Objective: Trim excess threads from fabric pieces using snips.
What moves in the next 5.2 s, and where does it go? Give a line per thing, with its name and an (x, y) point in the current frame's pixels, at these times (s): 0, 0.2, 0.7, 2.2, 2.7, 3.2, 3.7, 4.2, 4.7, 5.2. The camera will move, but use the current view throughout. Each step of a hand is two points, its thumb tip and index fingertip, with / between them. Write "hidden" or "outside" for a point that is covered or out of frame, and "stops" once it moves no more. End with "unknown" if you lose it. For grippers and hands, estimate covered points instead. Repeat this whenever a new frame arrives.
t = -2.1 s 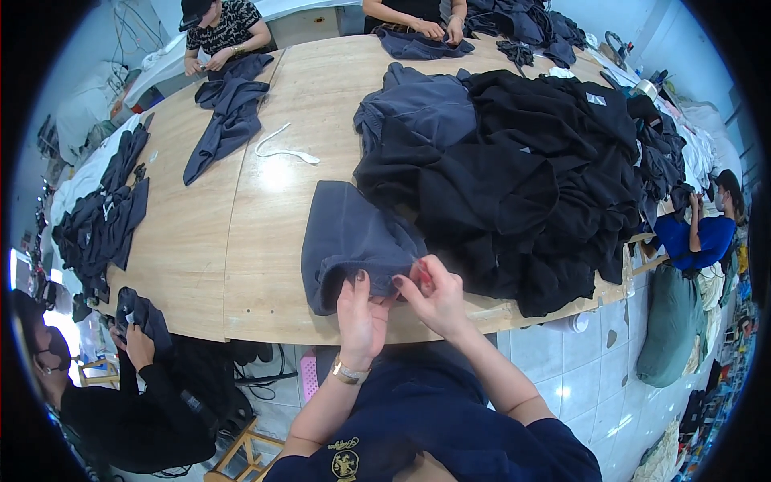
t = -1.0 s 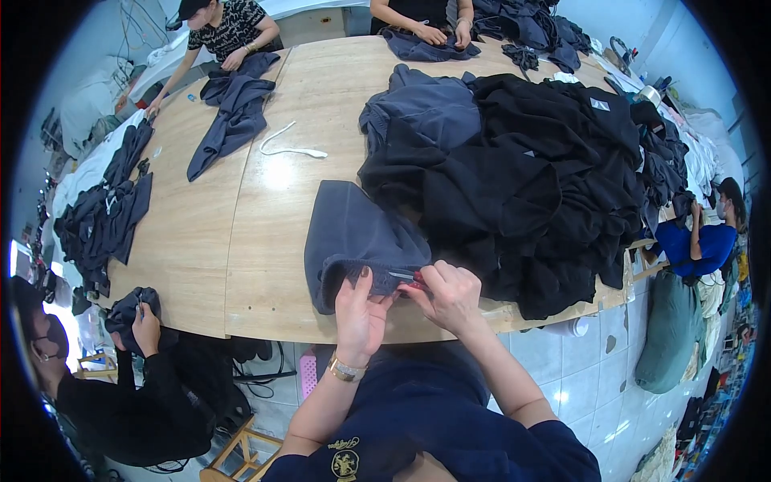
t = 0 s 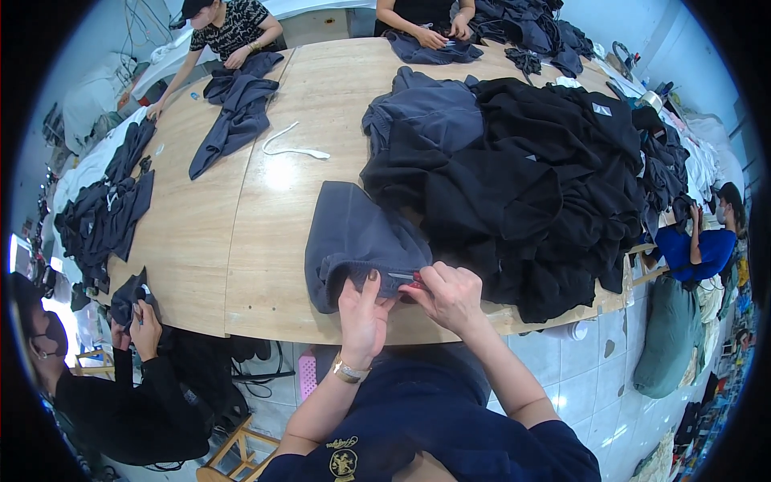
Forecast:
red-handled thread snips: (411, 278) (426, 272) (392, 334) (397, 285) (427, 270) (412, 281) (404, 288) (406, 305) (407, 279) (405, 278)
left hand: (370, 274)/(376, 261) (370, 272)/(376, 260) (360, 267)/(369, 257) (371, 282)/(364, 268) (356, 268)/(370, 262) (356, 269)/(368, 265) (358, 269)/(368, 264) (354, 263)/(366, 258) stops
right hand: (404, 290)/(428, 283) (409, 282)/(427, 279) (386, 332)/(395, 320) (405, 284)/(406, 269) (417, 278)/(421, 276) (405, 291)/(424, 285) (400, 290)/(399, 271) (400, 315)/(403, 297) (401, 289)/(421, 285) (396, 289)/(419, 286)

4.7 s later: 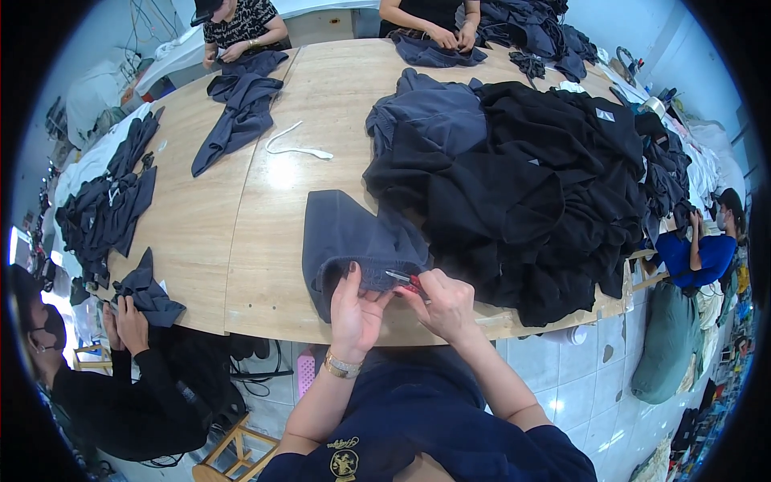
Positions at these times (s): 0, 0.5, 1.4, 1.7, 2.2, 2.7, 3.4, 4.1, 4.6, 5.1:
red-handled thread snips: (408, 281) (407, 279) (408, 280) (409, 281) (407, 291) (383, 298) (409, 282) (404, 286) (382, 295) (410, 281)
right hand: (402, 291)/(422, 287) (397, 290)/(420, 288) (398, 293)/(425, 288) (400, 293)/(425, 287) (399, 304)/(424, 291) (390, 298)/(398, 295) (402, 292)/(425, 289) (395, 298)/(420, 290) (388, 299)/(393, 290) (399, 296)/(420, 290)

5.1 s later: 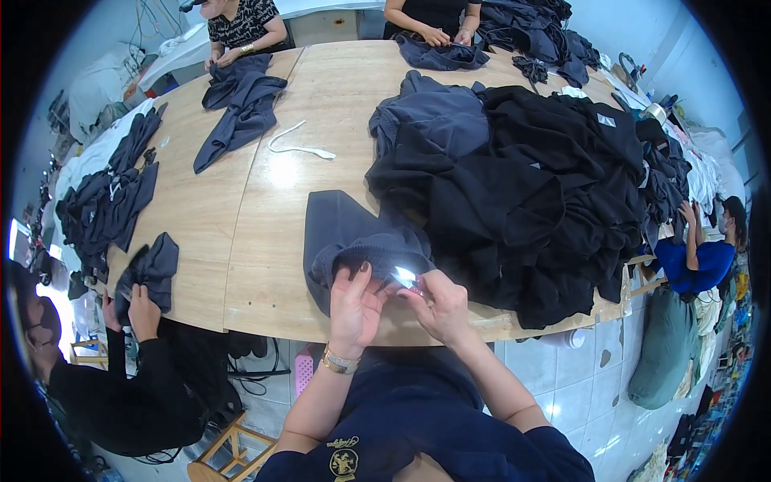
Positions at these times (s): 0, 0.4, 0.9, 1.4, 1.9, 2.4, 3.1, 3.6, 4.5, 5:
red-handled thread snips: (411, 282) (407, 283) (428, 270) (420, 318) (414, 273) (405, 276) (398, 291) (411, 280) stops
left hand: (365, 268)/(366, 255) (366, 269)/(367, 255) (369, 267)/(368, 250) (346, 263)/(354, 255) (355, 262)/(366, 256) (355, 263)/(368, 256) (367, 272)/(372, 264) (356, 264)/(366, 261) stops
right hand: (400, 297)/(420, 291) (398, 293)/(423, 292) (406, 280)/(420, 282) (403, 308)/(409, 310) (406, 278)/(420, 280) (395, 287)/(417, 282) (397, 286)/(392, 274) (403, 291)/(417, 284) (395, 283)/(409, 273) (400, 280)/(410, 269)

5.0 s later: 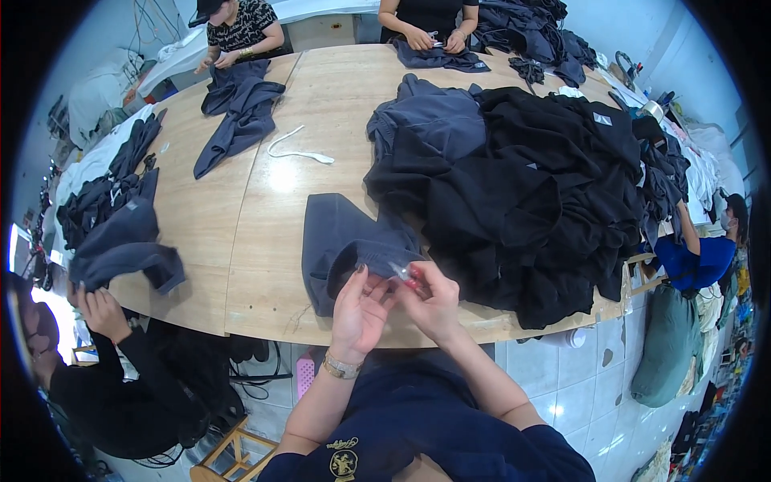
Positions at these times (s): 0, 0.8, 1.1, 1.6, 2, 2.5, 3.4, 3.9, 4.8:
red-handled thread snips: (407, 277) (413, 286) (407, 283) (408, 284) (407, 282) (414, 274) (423, 262) (414, 265) (431, 263)
left hand: (360, 270)/(372, 266) (363, 267)/(371, 267) (363, 268)/(369, 269) (367, 269)/(370, 270) (369, 272)/(369, 270) (368, 271)/(374, 265) (375, 276)/(369, 264) (384, 280)/(374, 272) (372, 274)/(375, 269)
right hand: (400, 282)/(409, 271) (402, 292)/(420, 291) (399, 292)/(420, 291) (397, 292)/(419, 290) (398, 291)/(420, 288) (406, 282)/(425, 277) (404, 268)/(403, 271) (404, 270)/(406, 271) (415, 267)/(418, 268)

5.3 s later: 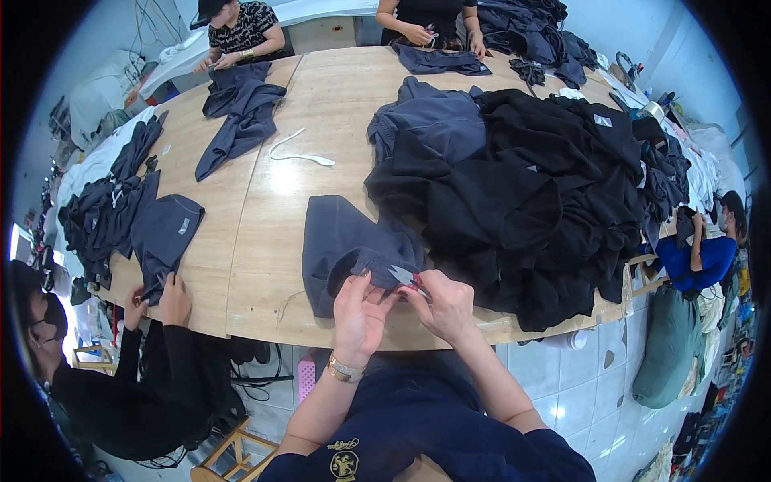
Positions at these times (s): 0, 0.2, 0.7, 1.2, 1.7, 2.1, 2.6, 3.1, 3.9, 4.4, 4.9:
red-handled thread snips: (412, 281) (411, 278) (408, 277) (409, 273) (413, 268) (413, 267) (429, 268) (413, 264) (427, 255) (418, 259) (415, 270)
left hand: (364, 274)/(370, 273) (367, 274)/(370, 272) (374, 276)/(369, 275) (374, 277)/(371, 275) (370, 275)/(369, 274) (370, 275)/(369, 276) (371, 271)/(379, 268) (378, 269)/(385, 264) (359, 250)/(367, 261) (361, 259)/(371, 257) (379, 266)/(377, 257)
right hand: (403, 290)/(421, 287) (402, 287)/(421, 285) (402, 287)/(420, 283) (402, 285)/(422, 282) (408, 277)/(423, 275) (403, 271)/(412, 257) (411, 279)/(413, 279) (407, 263)/(414, 254) (417, 267)/(421, 277) (410, 259)/(408, 256) (410, 270)/(413, 266)

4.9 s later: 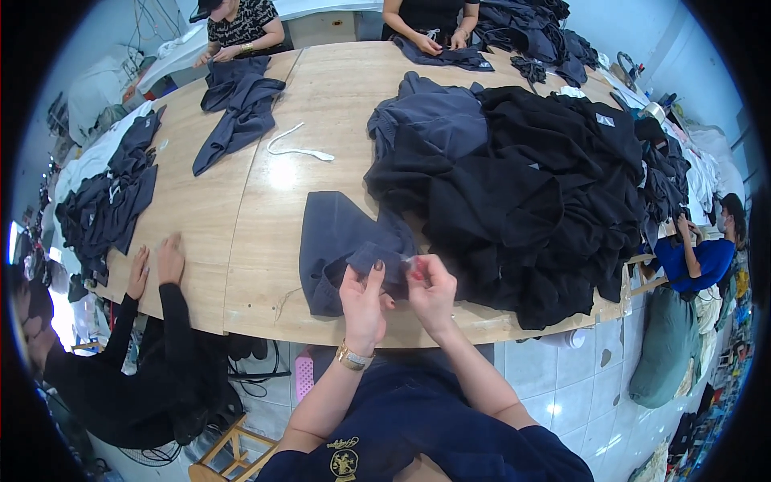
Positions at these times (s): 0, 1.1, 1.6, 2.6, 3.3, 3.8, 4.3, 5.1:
gray fabric shorts: (357, 248) (369, 256) (376, 259) (367, 263) stops
red-handled thread snips: (414, 268) (457, 266) (461, 266) (387, 307) (419, 281) (420, 283) (397, 305) (382, 318)
left hand: (379, 263)/(376, 254) (357, 278)/(352, 311) (321, 280)/(347, 263) (348, 297)/(327, 281) (372, 324)/(370, 311) (367, 326)/(368, 320) (365, 317)/(362, 313) (363, 312)/(360, 310)
right hand: (409, 267)/(413, 263) (443, 270)/(438, 265) (454, 268)/(435, 257) (395, 307)/(388, 293) (404, 289)/(396, 287) (403, 291)/(396, 290) (398, 306)/(403, 318) (379, 323)/(397, 319)

